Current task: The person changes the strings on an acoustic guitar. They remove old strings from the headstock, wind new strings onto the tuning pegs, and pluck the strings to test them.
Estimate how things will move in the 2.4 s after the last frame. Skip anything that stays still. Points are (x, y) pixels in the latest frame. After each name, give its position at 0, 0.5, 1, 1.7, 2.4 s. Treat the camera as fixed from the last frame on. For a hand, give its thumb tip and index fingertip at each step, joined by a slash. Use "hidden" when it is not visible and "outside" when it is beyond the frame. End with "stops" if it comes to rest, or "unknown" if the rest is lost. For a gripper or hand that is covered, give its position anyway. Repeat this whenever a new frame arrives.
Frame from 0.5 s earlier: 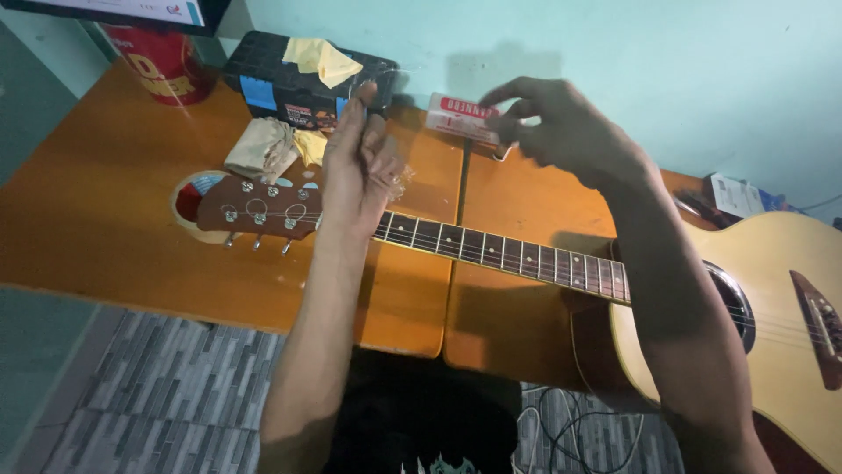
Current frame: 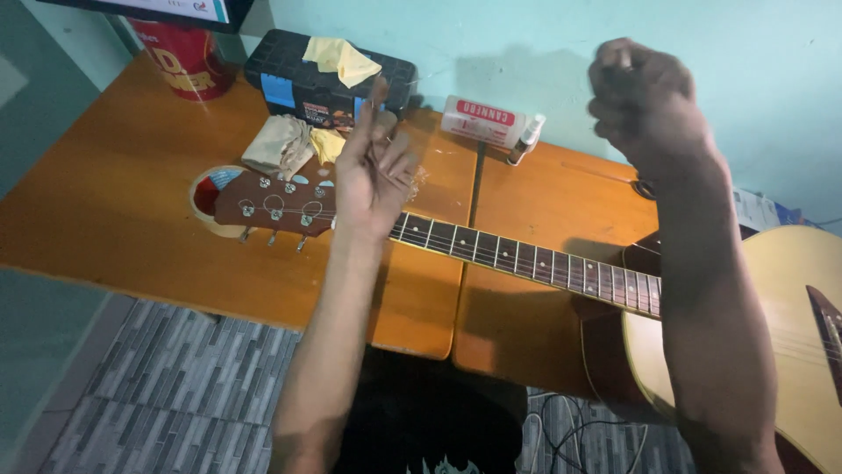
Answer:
thin metal guitar string: (428, 90) (398, 95) (370, 68) (368, 78) (375, 104)
left hand: (367, 112)/(381, 85) (381, 108)/(370, 46) (355, 71)/(311, 4) (303, 35)/(282, 6) (291, 45)/outside
right hand: (603, 66)/(599, 76) (428, 83)/(416, 35) (379, 66)/(364, 36) (389, 77)/(365, 51) (483, 147)/(437, 107)

